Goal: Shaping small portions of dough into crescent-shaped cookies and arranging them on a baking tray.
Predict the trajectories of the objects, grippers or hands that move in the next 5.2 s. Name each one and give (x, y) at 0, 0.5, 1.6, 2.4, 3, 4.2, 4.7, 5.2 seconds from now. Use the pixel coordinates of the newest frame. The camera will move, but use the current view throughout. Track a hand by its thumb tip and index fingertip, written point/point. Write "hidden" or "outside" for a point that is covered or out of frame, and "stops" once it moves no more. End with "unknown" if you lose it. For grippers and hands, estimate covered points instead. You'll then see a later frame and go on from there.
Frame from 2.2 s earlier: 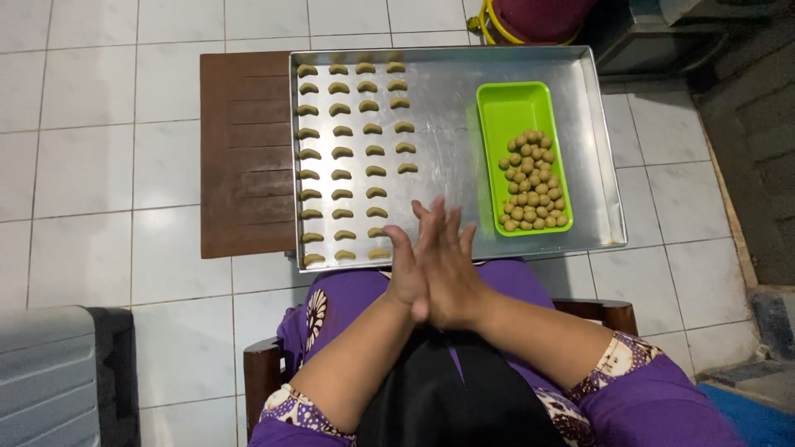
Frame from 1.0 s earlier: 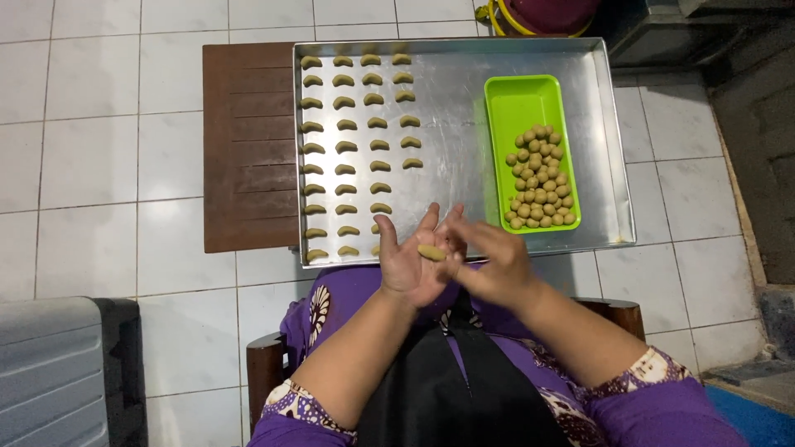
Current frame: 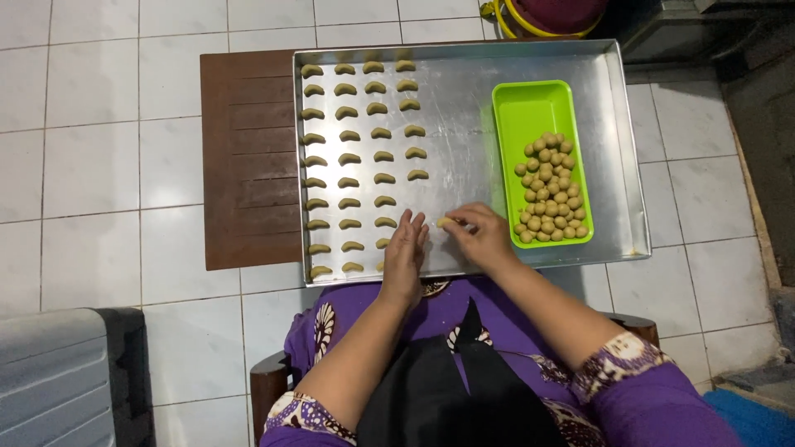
small piece of cookie dough: (445, 223) (419, 197) stops
left hand: (406, 224)/(406, 212) (416, 231)/(407, 225) (421, 230)/(412, 226) (423, 205)/(461, 200) (395, 239)/(491, 227) (394, 260)/(468, 223) (413, 397)/(461, 249) (390, 249)/(482, 217)
right hand: (442, 225)/(448, 216) (420, 200)/(423, 192) (475, 180)/(477, 178) (451, 253)/(454, 234) (434, 257)/(455, 199) (438, 252)/(483, 206) (430, 301)/(476, 225) (445, 279)/(470, 216)

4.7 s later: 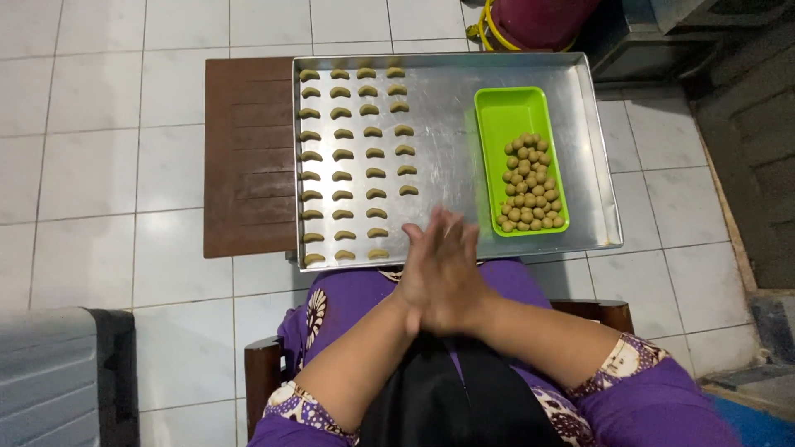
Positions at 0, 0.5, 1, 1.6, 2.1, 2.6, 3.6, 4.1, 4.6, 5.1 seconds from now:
small piece of cookie dough: hidden hidden hidden hidden hidden hidden hidden (441, 267) (435, 261) (424, 253)
left hand: (400, 343)/(442, 213) (379, 216)/(462, 193) (381, 212)/(466, 199) (392, 232)/(455, 211) (391, 227)/(463, 209) (384, 231)/(457, 193) (387, 236)/(445, 204) (378, 210)/(479, 195) (386, 225)/(437, 214) (402, 221)/(402, 209)
right hand: (417, 275)/(458, 203) (431, 257)/(452, 195) (414, 258)/(429, 194) (433, 236)/(457, 179) (403, 340)/(416, 234) (417, 273)/(442, 209) (407, 272)/(437, 210) (418, 255)/(462, 172) (429, 267)/(427, 247) (420, 251)/(420, 243)

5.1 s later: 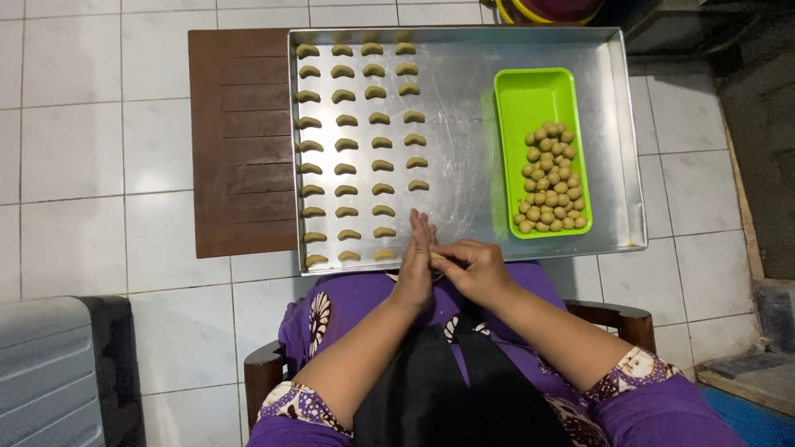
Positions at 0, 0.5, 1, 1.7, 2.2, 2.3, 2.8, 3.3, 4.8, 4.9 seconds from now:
small piece of cookie dough: (436, 257) (419, 205) stops
small piece of cookie dough: hidden hidden hidden hidden hidden hidden hidden hidden (537, 197) (501, 216)
left hand: (416, 229)/(413, 211) (357, 205)/(359, 194) (368, 207)/(369, 198) (368, 208)/(369, 198) (367, 208)/(369, 198) (367, 207)/(369, 198) (375, 211)/(377, 201) (407, 205)/(409, 196) (495, 196)/(480, 198) (465, 172)/(490, 185)
right hand: (433, 259)/(433, 251) (419, 208)/(422, 199) (418, 210)/(423, 198) (424, 213)/(426, 201) (438, 204)/(430, 190) (437, 205)/(430, 189) (439, 213)/(429, 204) (532, 179)/(525, 170) (530, 201)/(535, 187) (494, 220)/(493, 201)

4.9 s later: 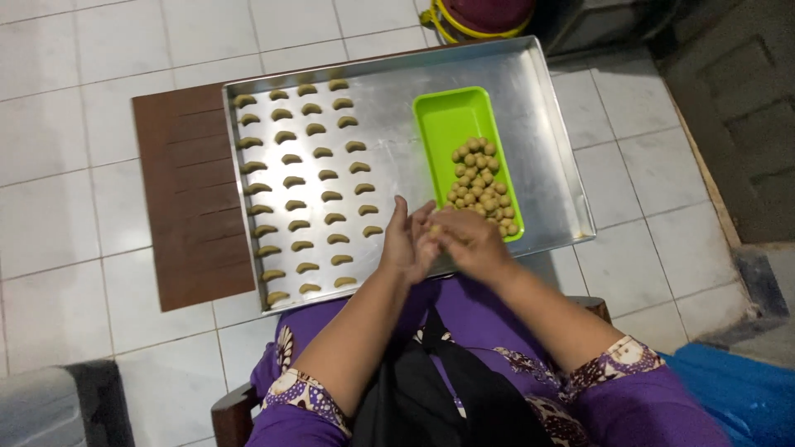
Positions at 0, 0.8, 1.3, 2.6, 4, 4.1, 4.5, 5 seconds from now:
small piece of cookie dough: (436, 231) hidden hidden hidden hidden hidden (386, 309) (386, 309)
left hand: (398, 194)/(431, 201) (339, 292)/(383, 250) (340, 270)/(425, 244) (329, 257)/(381, 234) (325, 286)/(392, 229) (321, 285)/(395, 225) (319, 274)/(398, 240) (357, 266)/(375, 229)
right hand: (431, 236)/(426, 218) (358, 396)/(333, 310) (367, 297)/(397, 212) (370, 324)/(362, 246) (358, 348)/(384, 252) (367, 371)/(378, 261) (399, 285)/(399, 223) (389, 307)/(379, 293)

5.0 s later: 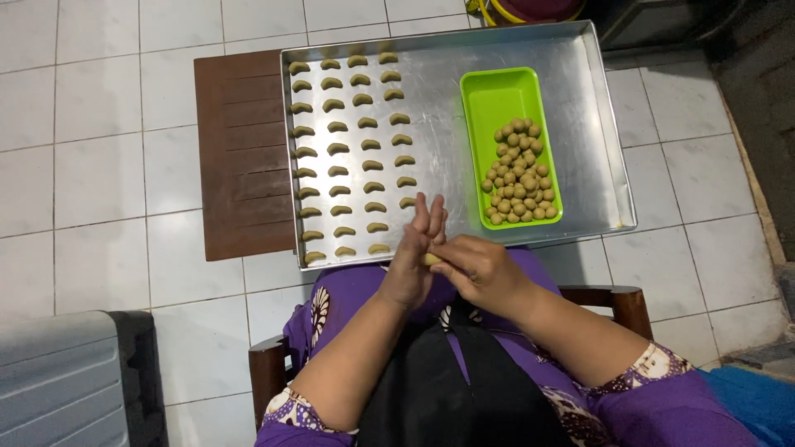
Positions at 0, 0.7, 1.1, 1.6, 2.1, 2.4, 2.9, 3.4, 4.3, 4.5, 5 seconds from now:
small piece of cookie dough: (432, 258) (421, 221) (408, 222) stops
left hand: (403, 221)/(419, 193) (351, 206)/(345, 197) (362, 206)/(352, 198) (374, 207)/(364, 199) (373, 195)/(375, 189) (383, 186)/(402, 185) (361, 209)/(419, 193) (379, 212)/(465, 191) (374, 220)/(448, 190) (381, 231)/(455, 205) (372, 225)/(445, 193)
right hand: (431, 264)/(422, 249) (422, 228)/(423, 216) (411, 228)/(412, 218) (417, 228)/(418, 222) (496, 197)/(484, 181) (465, 202)/(459, 174) (398, 330)/(370, 238) (409, 256)/(441, 164) (408, 323)/(431, 219) (381, 272)/(421, 204) (406, 315)/(432, 221)

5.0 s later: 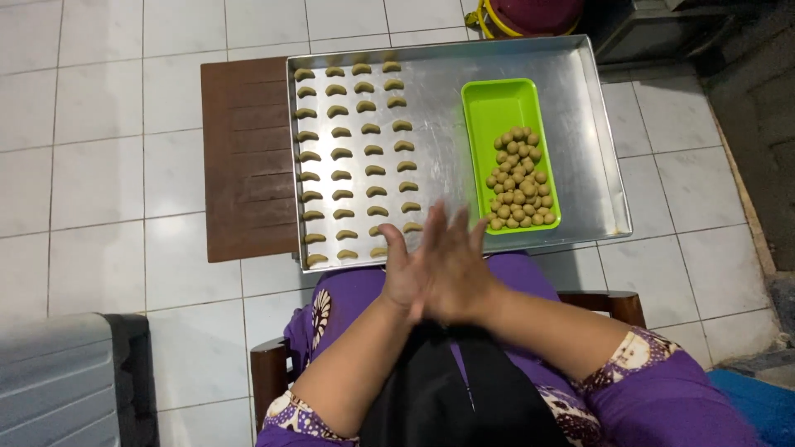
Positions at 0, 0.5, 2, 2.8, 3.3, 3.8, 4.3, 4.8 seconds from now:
small piece of cookie dough: hidden hidden (428, 259) (430, 240) (414, 246) stops
left hand: (377, 224)/(449, 195) (381, 243)/(441, 201) (367, 228)/(433, 206) (354, 203)/(361, 189) (382, 223)/(381, 210) (375, 221)/(378, 208) (365, 219)/(366, 204) (377, 216)/(378, 202)
right hand: (407, 315)/(435, 222) (432, 262)/(466, 171) (425, 268)/(425, 248) (429, 246)/(430, 235) (414, 250)/(414, 240) (415, 248)/(413, 241) (414, 234)/(412, 220) (427, 227)/(424, 216)

